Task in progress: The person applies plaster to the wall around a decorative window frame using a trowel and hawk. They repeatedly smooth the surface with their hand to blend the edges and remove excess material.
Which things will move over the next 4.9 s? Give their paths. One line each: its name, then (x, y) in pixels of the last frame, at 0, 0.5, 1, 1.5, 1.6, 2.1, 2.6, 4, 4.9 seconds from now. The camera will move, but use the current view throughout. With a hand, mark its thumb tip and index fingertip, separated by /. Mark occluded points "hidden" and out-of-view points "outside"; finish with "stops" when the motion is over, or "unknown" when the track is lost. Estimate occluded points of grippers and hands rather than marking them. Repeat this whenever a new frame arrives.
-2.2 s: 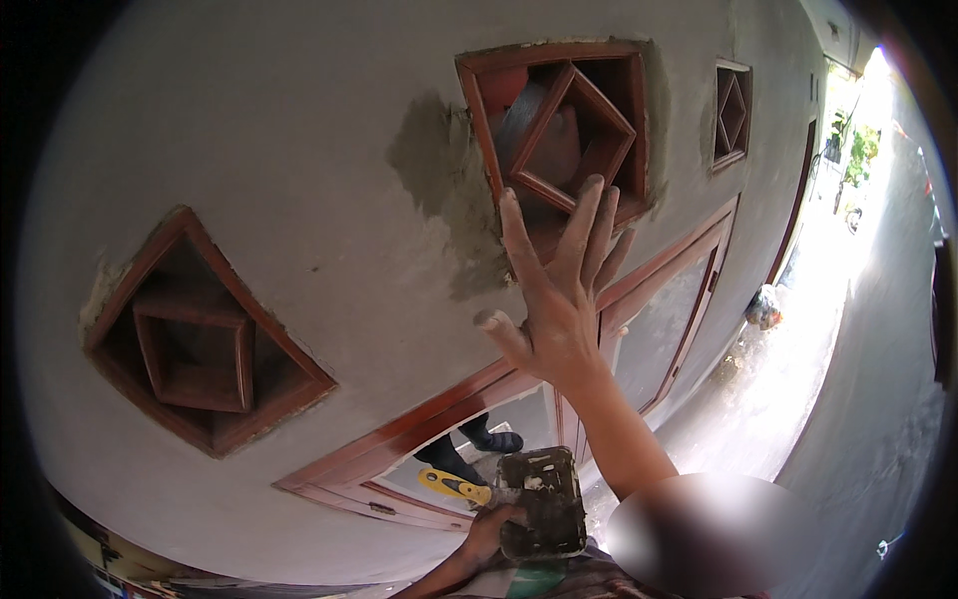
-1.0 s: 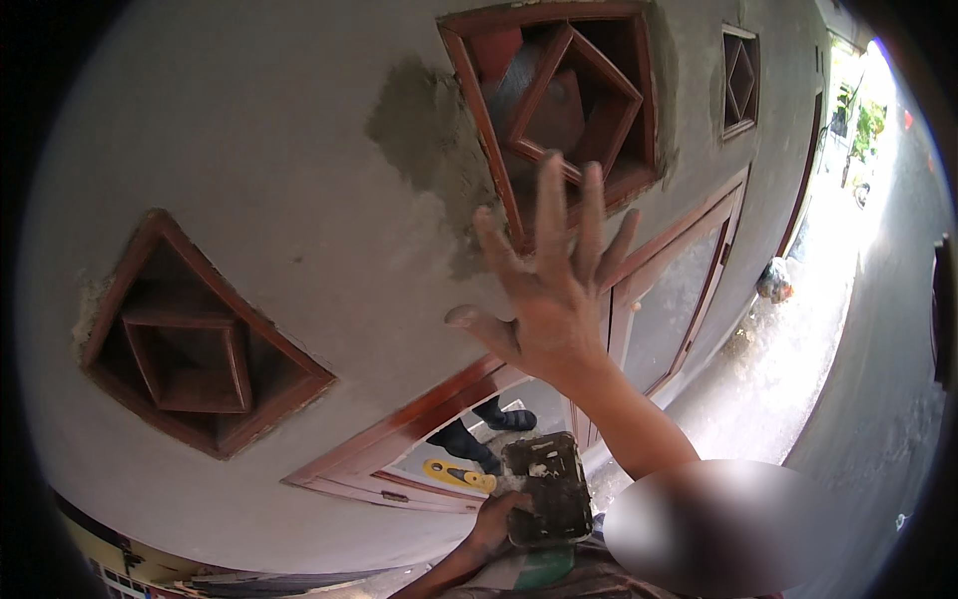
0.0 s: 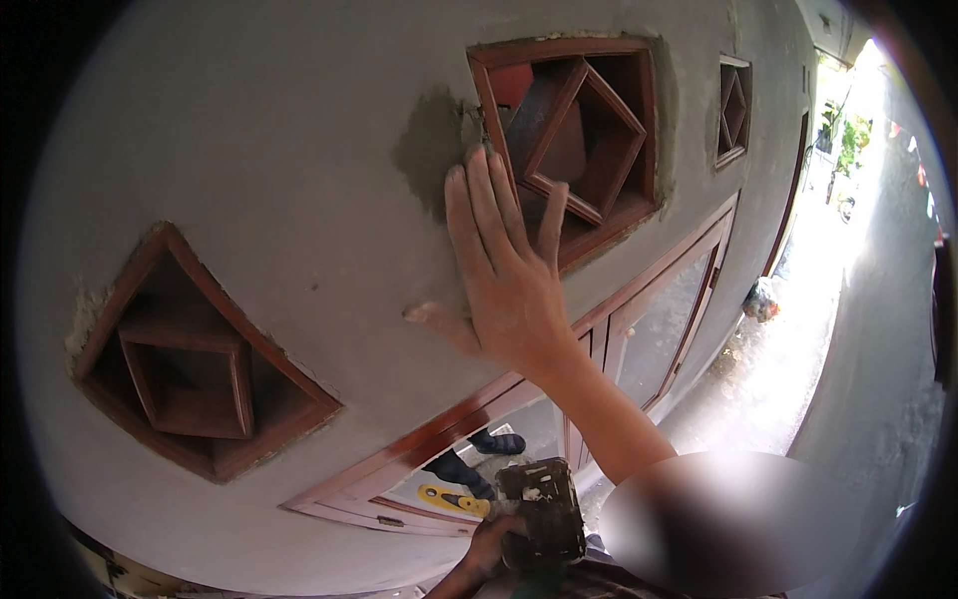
right hand: (409, 315)/(462, 183) (393, 341)/(435, 214) (409, 377)/(458, 239) (450, 410)/(487, 303) (440, 392)/(486, 278) (439, 388)/(479, 286) (446, 407)/(470, 307) (454, 383)/(477, 264) (449, 341)/(475, 224)

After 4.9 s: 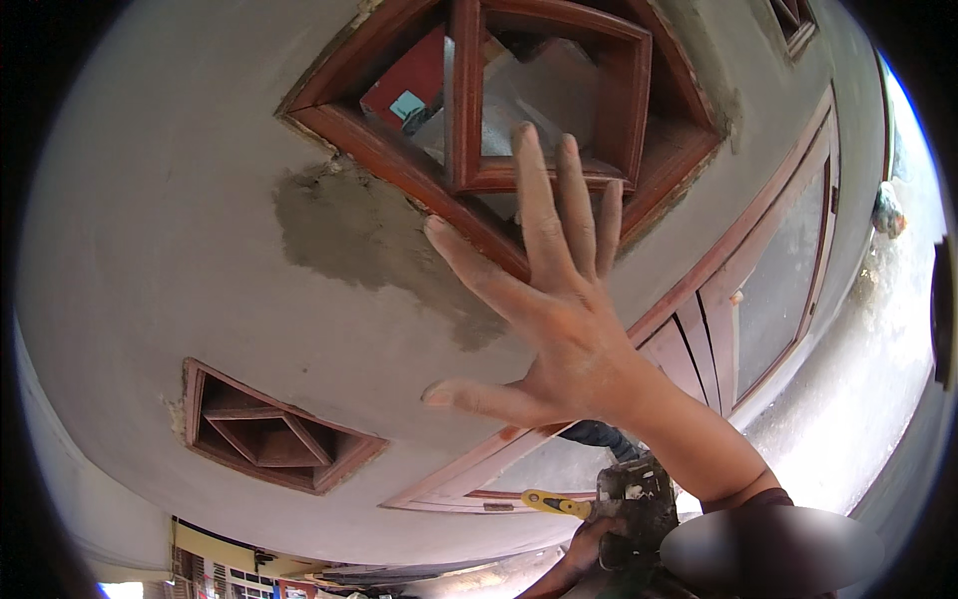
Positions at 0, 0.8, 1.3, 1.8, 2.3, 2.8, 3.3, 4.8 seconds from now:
plaster-covered rectangular tub: (636, 509) (637, 500) (639, 502) (638, 507) (643, 502) (697, 472) (729, 504) (630, 503)
yellow-handled putty knife: (569, 508) (571, 496) (572, 498) (568, 505) (575, 501) (619, 467) (667, 485) (568, 501)
left hand: (616, 528)/(625, 526) (619, 520)/(626, 519) (618, 510)/(633, 509) (620, 523)/(626, 514) (624, 513)/(632, 504) (672, 484)/(683, 478) (709, 509)/(720, 496) (616, 515)/(621, 505)
right hand: (442, 391)/(445, 242) (422, 364)/(423, 213) (406, 350)/(413, 202) (545, 400)/(570, 217) (759, 478)/(755, 444) (773, 489)/(782, 467) (739, 535)/(751, 504) (529, 369)/(558, 309)

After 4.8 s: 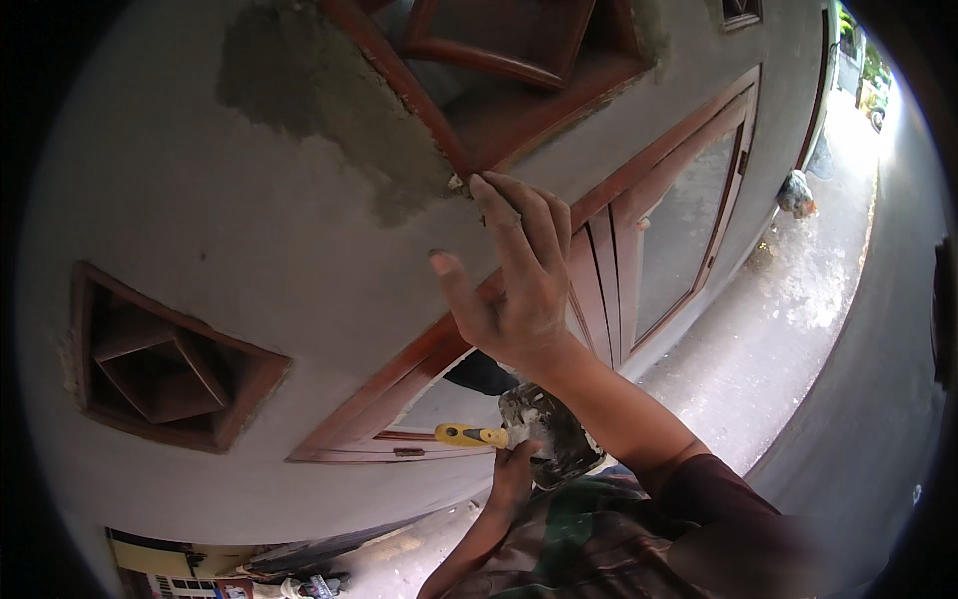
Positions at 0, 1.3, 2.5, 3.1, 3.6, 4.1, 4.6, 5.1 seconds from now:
plaster-covered rectangular tub: (551, 434) (560, 443) (561, 447) (556, 442) (556, 448) (560, 451) (589, 388) (617, 359)
yellow-handled putty knife: (485, 437) (495, 437) (499, 442) (491, 436) (491, 435) (490, 437) (506, 381) (526, 350)
left hand: (538, 448)/(541, 437) (544, 466)/(549, 447) (552, 467)/(552, 452) (541, 463)/(543, 449) (537, 465)/(543, 450) (543, 466)/(542, 452) (567, 399)/(574, 387) (593, 370)/(597, 356)
right hand: (450, 255)/(485, 183) (418, 311)/(460, 206) (414, 318)/(461, 193) (431, 331)/(468, 200) (424, 333)/(454, 215) (475, 347)/(485, 238) (617, 506)/(623, 430) (652, 487)/(678, 425)

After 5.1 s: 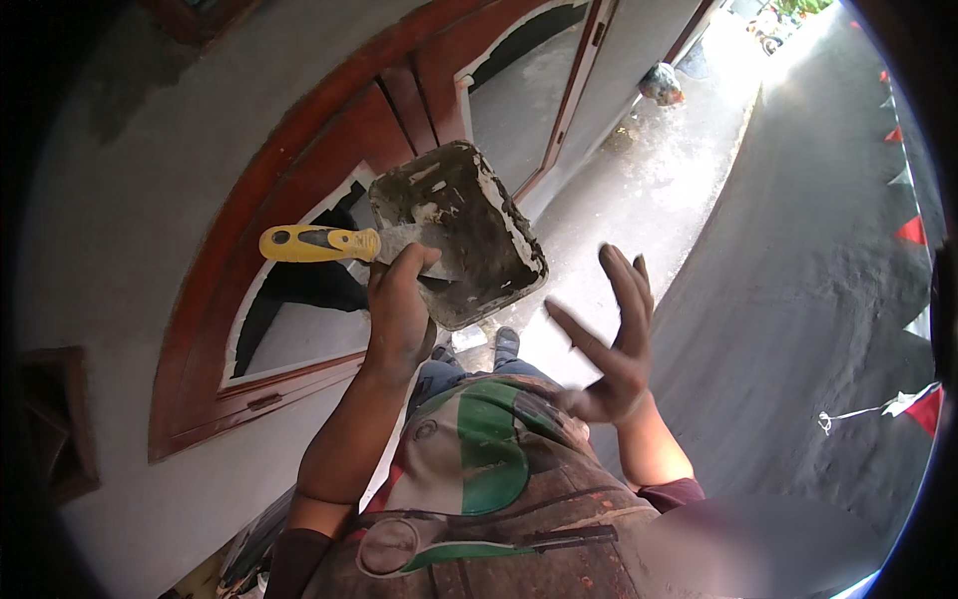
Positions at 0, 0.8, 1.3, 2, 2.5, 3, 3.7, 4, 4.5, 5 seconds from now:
plaster-covered rectangular tub: (457, 234) (487, 301) (487, 296) (414, 315) (404, 330) (406, 326) (411, 327) (425, 325) (404, 326) (406, 328)
yellow-handled putty knife: (341, 244) (425, 290) (413, 281) (336, 326) (330, 330) (330, 326) (333, 322) (349, 318) (336, 331) (345, 325)
left hand: (428, 251)/(430, 234) (469, 314)/(473, 294) (465, 305)/(460, 282) (393, 333)/(398, 323) (386, 344)/(378, 324) (383, 340)/(385, 338) (390, 338)/(394, 340) (402, 337)/(399, 321) stops
right hand: (537, 386)/(551, 302) (517, 315)/(519, 312) (476, 285)/(467, 264) unknown

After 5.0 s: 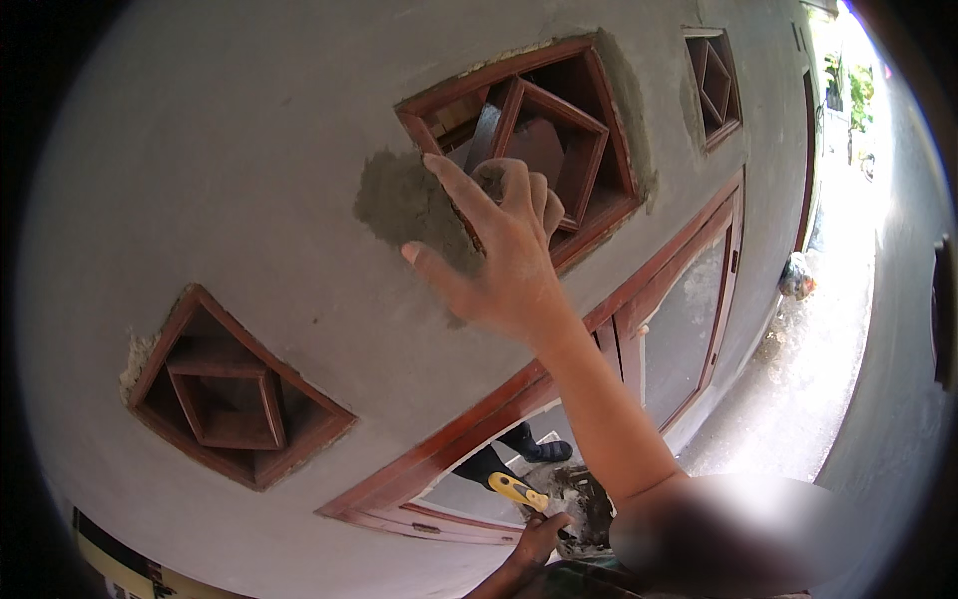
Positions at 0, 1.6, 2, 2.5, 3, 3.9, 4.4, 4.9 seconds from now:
plaster-covered rectangular tub: (575, 509) (575, 508) (579, 508) (577, 504) (594, 509) (589, 505) stops
right hand: (423, 254)/(444, 164) (375, 264)/(449, 164) (382, 306)/(429, 206) (504, 298)/(511, 176) (440, 254)/(474, 168) (435, 264)/(474, 175) (434, 262)/(469, 168) (426, 308)/(449, 199)

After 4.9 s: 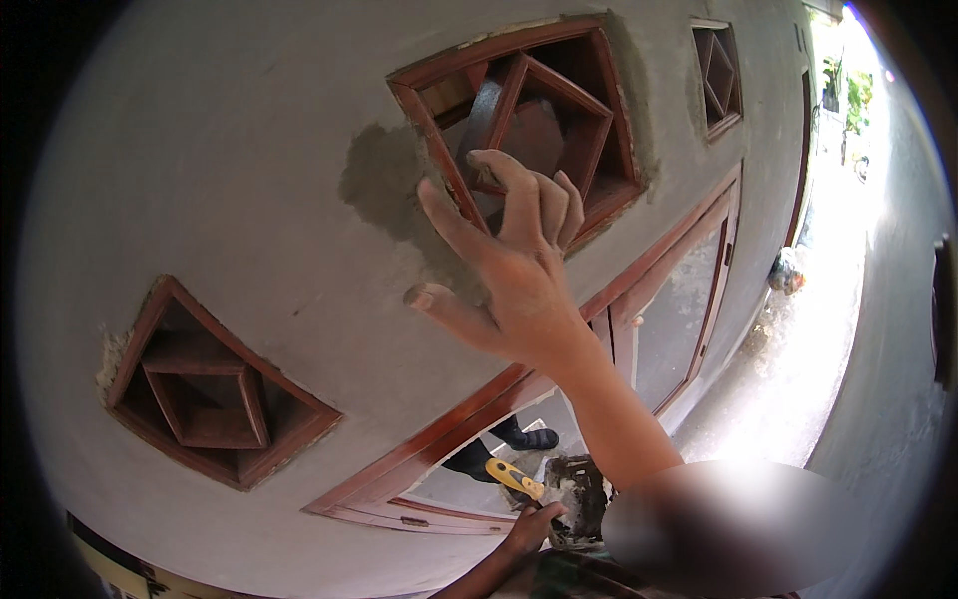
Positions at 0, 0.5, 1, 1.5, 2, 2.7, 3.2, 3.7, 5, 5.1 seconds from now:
right hand: (416, 297)/(444, 177) (384, 297)/(408, 181) (376, 298)/(393, 172) (383, 280)/(394, 157) (383, 288)/(403, 156) (396, 336)/(417, 215) (392, 348)/(424, 229) (354, 321)/(418, 259) (406, 318)/(434, 204) (417, 335)/(433, 221)

